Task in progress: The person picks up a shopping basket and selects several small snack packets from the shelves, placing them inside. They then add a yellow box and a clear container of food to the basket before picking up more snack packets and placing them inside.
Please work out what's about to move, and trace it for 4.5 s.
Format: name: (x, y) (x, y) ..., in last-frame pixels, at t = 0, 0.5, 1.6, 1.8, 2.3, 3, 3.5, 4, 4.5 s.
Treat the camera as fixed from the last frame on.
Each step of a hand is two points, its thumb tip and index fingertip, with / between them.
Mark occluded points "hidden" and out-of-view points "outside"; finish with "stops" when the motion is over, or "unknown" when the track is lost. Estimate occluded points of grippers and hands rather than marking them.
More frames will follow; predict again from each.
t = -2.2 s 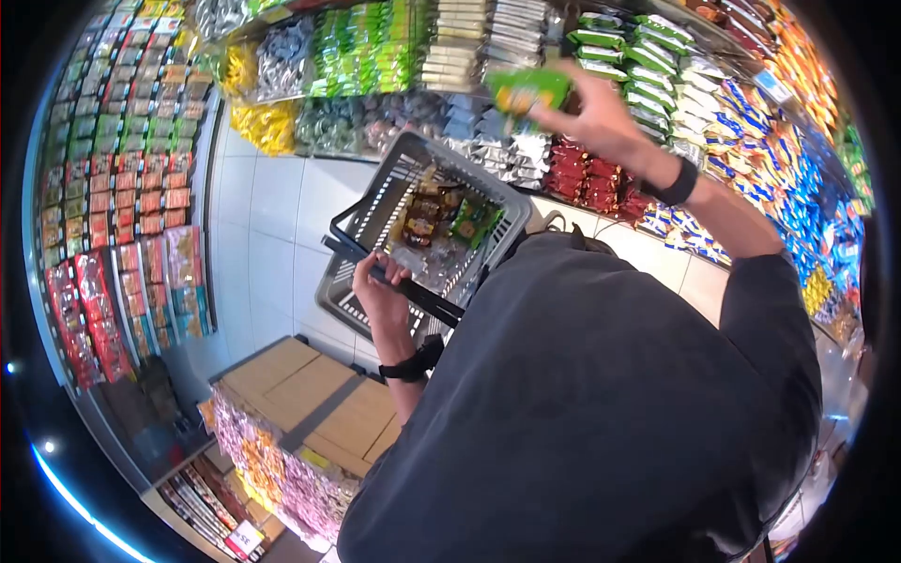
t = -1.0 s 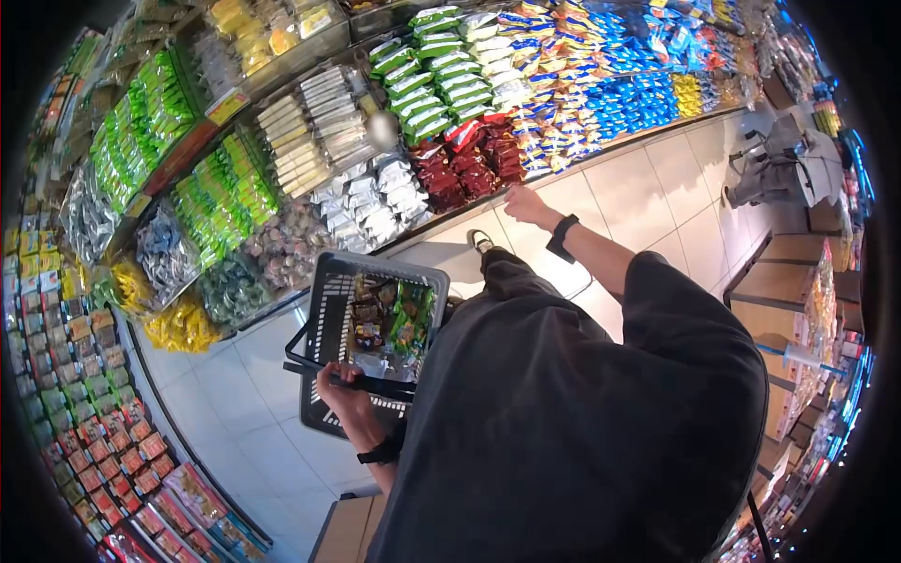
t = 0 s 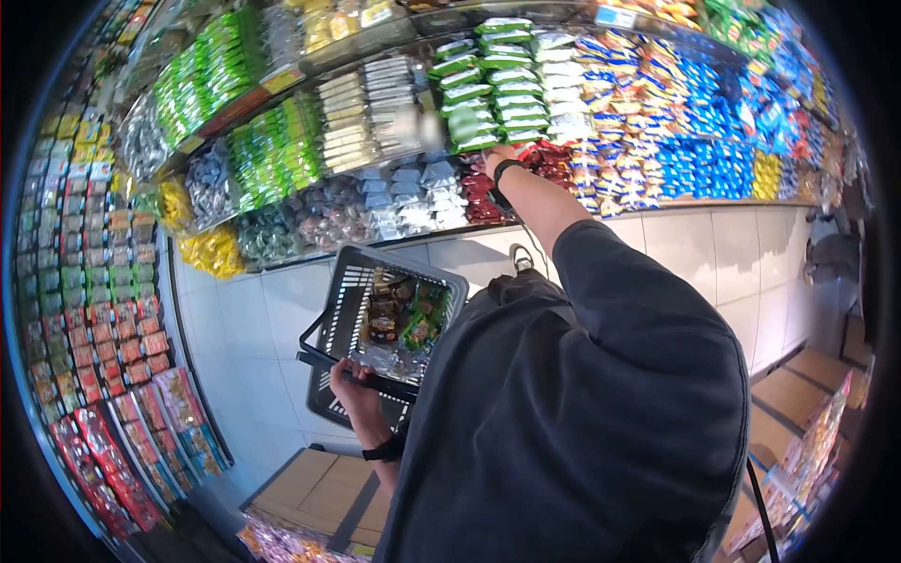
grey shopping basket: (384, 335) (383, 344) (392, 333) (396, 333) (396, 333) (388, 347) (373, 357) (382, 359) (412, 379)
dark red snack packet: hidden hidden hidden hidden (495, 171) (446, 219) hidden hidden hidden
left hand: (340, 358)/(345, 363) (343, 366)/(347, 372) (354, 354)/(358, 359) (354, 354)/(358, 359) (357, 362)/(361, 365) (354, 368)/(359, 373) (339, 372)/(346, 376) (353, 360)/(357, 367) (386, 379)/(390, 389)
right hand: (482, 148)/(480, 149) (493, 152)/(490, 155) (422, 307)/(416, 306) (475, 219)/(470, 216) (499, 169)/(497, 165) (461, 211)/(462, 206) (415, 320)/(406, 311) (588, 327)/(593, 332) (584, 361)/(588, 361)

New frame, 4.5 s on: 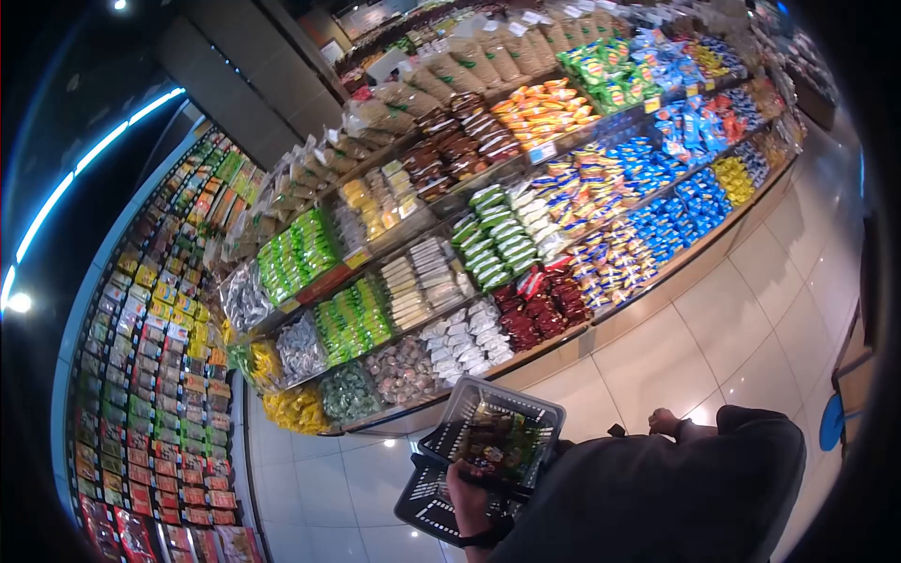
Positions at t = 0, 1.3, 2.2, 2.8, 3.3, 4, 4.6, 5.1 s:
grey shopping basket: (481, 457) (611, 408) (664, 393) (675, 367) (706, 305) (640, 301) (630, 365) (654, 346)
left hand: (459, 461)/(463, 469) (582, 394)/(586, 396) (507, 429)/(520, 419) (566, 412)/(565, 409) (705, 293)/(716, 306) (617, 316)/(622, 339) (602, 399)/(625, 410) (639, 392)/(669, 387)
right hand: (651, 429)/(655, 429) (623, 400)/(630, 405) (681, 400)/(678, 409) (696, 367)/(694, 377) (706, 318)/(715, 322) (660, 170)/(658, 172) (561, 93)/(553, 81) (547, 94)/(537, 85)

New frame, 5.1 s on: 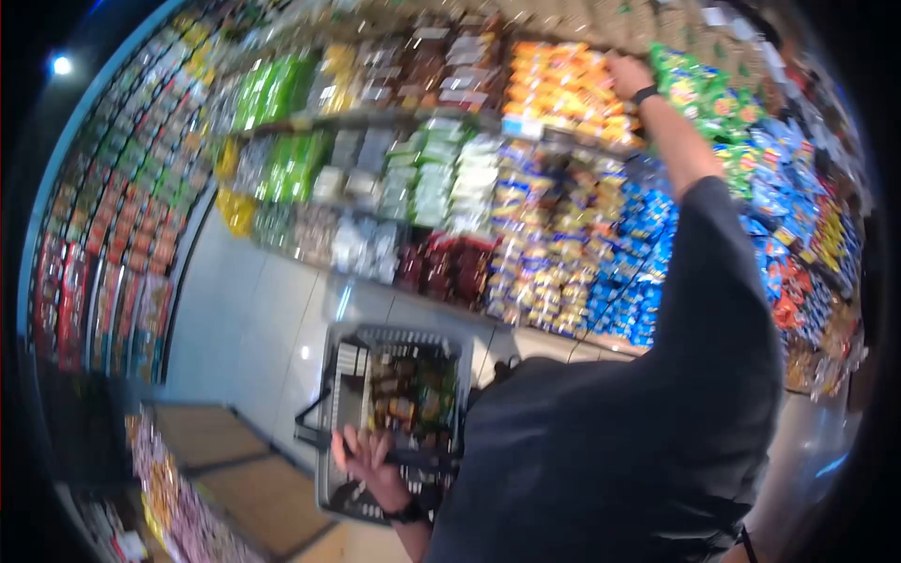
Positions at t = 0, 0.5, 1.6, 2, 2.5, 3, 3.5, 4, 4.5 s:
grey shopping basket: (394, 415) (408, 397) (436, 383) (429, 393) (422, 390) (421, 394) (384, 435) (349, 438) (350, 407)
orange snack packet: (614, 70) (526, 182) (404, 394) (400, 403) (396, 401) (405, 387) (373, 427) (347, 438) (332, 395)
orange snack packet: hidden hidden (591, 55) (597, 58) (566, 62) (387, 399) (364, 440) (337, 447) (326, 409)
left hand: (333, 429)/(352, 454) (351, 411)/(372, 437) (362, 394)/(379, 422) (360, 403)/(376, 429) (361, 403)/(374, 428) (362, 410)/(374, 436) (316, 480)/(328, 497) (304, 477)/(309, 491) (301, 413)/(302, 429)
right hand: (617, 76)/(614, 59) (535, 184)/(528, 157) (590, 62)/(607, 49) (599, 59)/(606, 64) (584, 70)/(583, 72) (445, 354)/(424, 338) (422, 380)/(421, 372) (392, 400)/(388, 389) (418, 376)/(421, 366)

